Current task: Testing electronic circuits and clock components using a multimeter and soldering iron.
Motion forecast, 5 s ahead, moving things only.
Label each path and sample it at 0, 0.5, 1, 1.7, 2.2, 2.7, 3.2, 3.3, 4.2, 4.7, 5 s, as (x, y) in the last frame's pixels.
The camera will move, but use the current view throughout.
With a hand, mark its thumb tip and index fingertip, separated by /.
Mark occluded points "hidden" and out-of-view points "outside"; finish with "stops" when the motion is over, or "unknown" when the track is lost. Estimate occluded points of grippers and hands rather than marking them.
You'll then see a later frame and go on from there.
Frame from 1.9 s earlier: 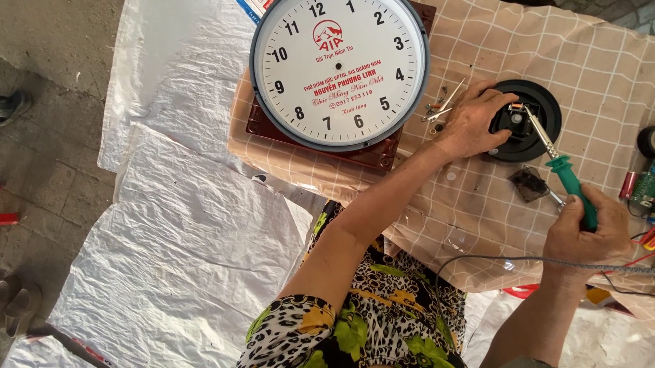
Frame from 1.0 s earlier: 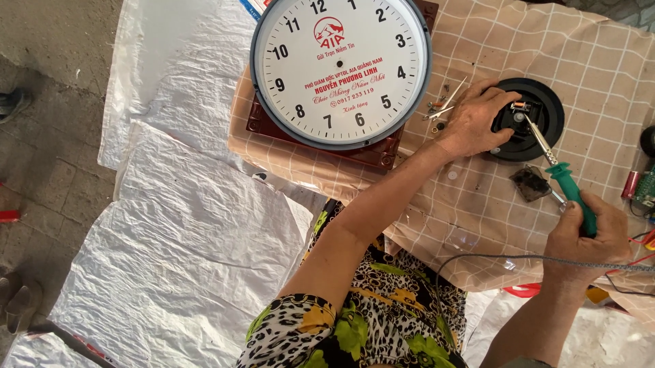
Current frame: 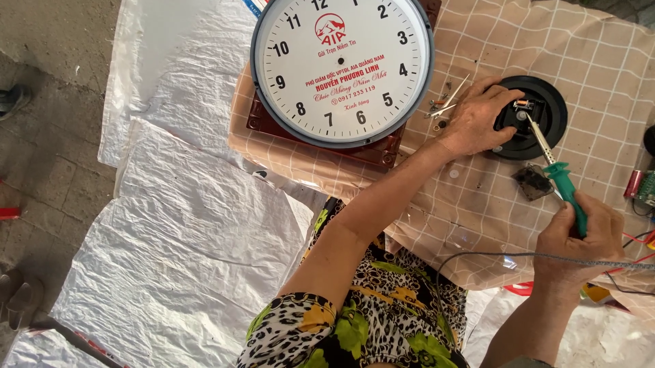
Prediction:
green-handled soldering iron: (560, 178) (547, 172) (546, 170) (547, 170) (545, 170) (544, 170) (544, 171) (544, 170) (559, 177) stops
right hand: (570, 205)/(577, 193) (558, 200)/(565, 187) (558, 199)/(563, 186) (556, 198)/(565, 186) (555, 200)/(563, 187) (554, 199)/(562, 187) (553, 201)/(563, 187) (553, 201)/(563, 188) (569, 208)/(579, 195) (569, 206)/(576, 192) (565, 205)/(573, 191)

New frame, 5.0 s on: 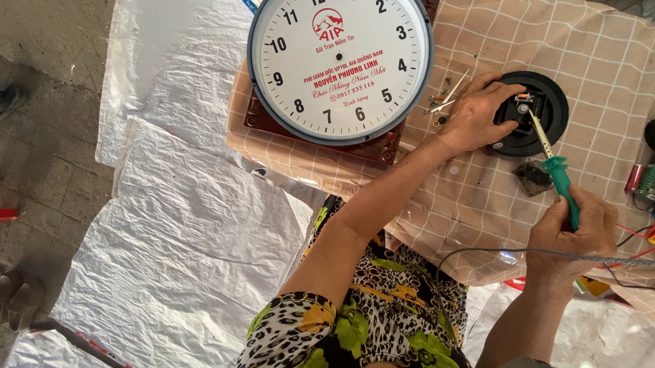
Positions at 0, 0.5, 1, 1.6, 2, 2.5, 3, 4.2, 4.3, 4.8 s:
green-handled soldering iron: (557, 171) (558, 164) (560, 166) (547, 162) (546, 164) (541, 163) (541, 164) (564, 175) (563, 176) (564, 168)
right hand: (566, 201)/(573, 188) (568, 193)/(575, 180) (569, 197)/(577, 182) (558, 193)/(566, 179) (556, 192)/(566, 180) (547, 194)/(557, 179) (549, 195)/(558, 180) (574, 206)/(582, 193) (574, 205)/(582, 192) (575, 198)/(584, 184)

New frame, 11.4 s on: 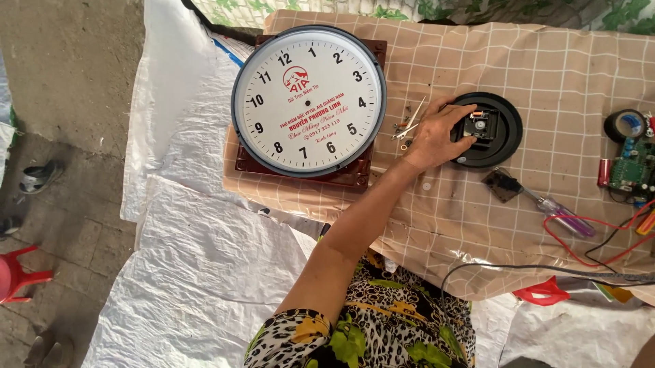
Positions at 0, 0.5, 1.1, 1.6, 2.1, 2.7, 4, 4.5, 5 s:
small black plastic mechanism plate: (508, 184) (508, 184) (508, 184) (503, 182) (504, 186) (499, 189) (499, 180) (507, 175) (501, 147)
translucent brown square mechanism cover: (501, 185) (501, 185) (501, 185) (495, 185) (497, 189) (493, 191) (476, 196) stops
left hand: (472, 140)/(476, 106) (471, 139)/(475, 103) (463, 130)/(471, 102) (437, 108)/(444, 95) (442, 106)/(451, 92) (460, 175)/(466, 155) (454, 196)/(459, 184) (450, 189)/(456, 175) (458, 135)/(460, 107)

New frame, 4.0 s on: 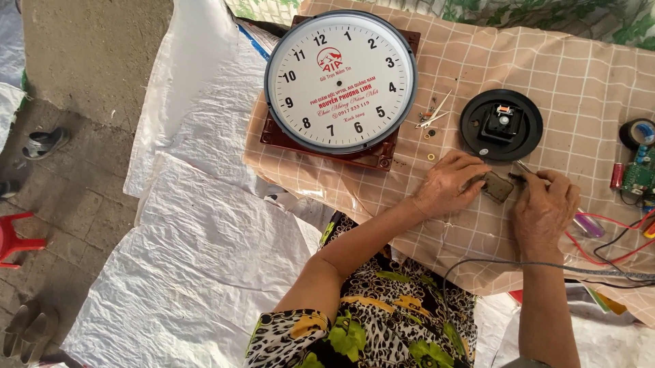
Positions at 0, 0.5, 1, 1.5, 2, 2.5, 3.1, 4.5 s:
small black plastic mechanism plate: (520, 174) (527, 170) (526, 140) (521, 117) (510, 115) (513, 114) stops
left hand: (480, 180)/(488, 167) (476, 173)/(485, 159) (488, 123)/(494, 96) (498, 132)/(500, 100) (493, 131)/(500, 100) (493, 130)/(501, 100) (495, 131)/(499, 101) (504, 127)/(505, 106)
right hand: (535, 184)/(524, 169) (536, 172)/(534, 165) (532, 146)/(527, 135) (526, 114)/(525, 111) (511, 121)/(507, 116) (515, 123)/(509, 111) (523, 123)/(518, 111) (519, 121)/(521, 104)

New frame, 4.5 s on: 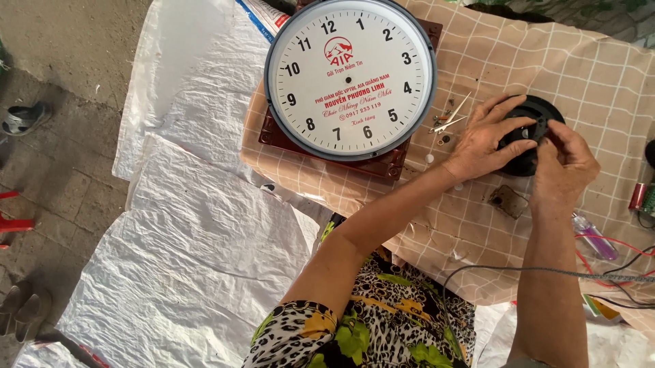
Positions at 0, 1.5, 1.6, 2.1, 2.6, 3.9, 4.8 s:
small black plastic mechanism plate: (540, 131) (538, 130) (538, 133) (535, 134) (533, 136) (528, 132) (527, 134)
left hand: (530, 145)/(533, 121) (524, 136)/(533, 121) (527, 138)/(535, 123) (524, 146)/(529, 123) (526, 147)/(532, 113) (514, 155)/(514, 121) (514, 154)/(513, 120)
right hand: (547, 140)/(552, 121) (543, 125)/(547, 132) (545, 127)/(550, 131) (544, 132)/(541, 127) (551, 132)/(546, 120) (544, 136)/(541, 124) (531, 140)/(536, 122)

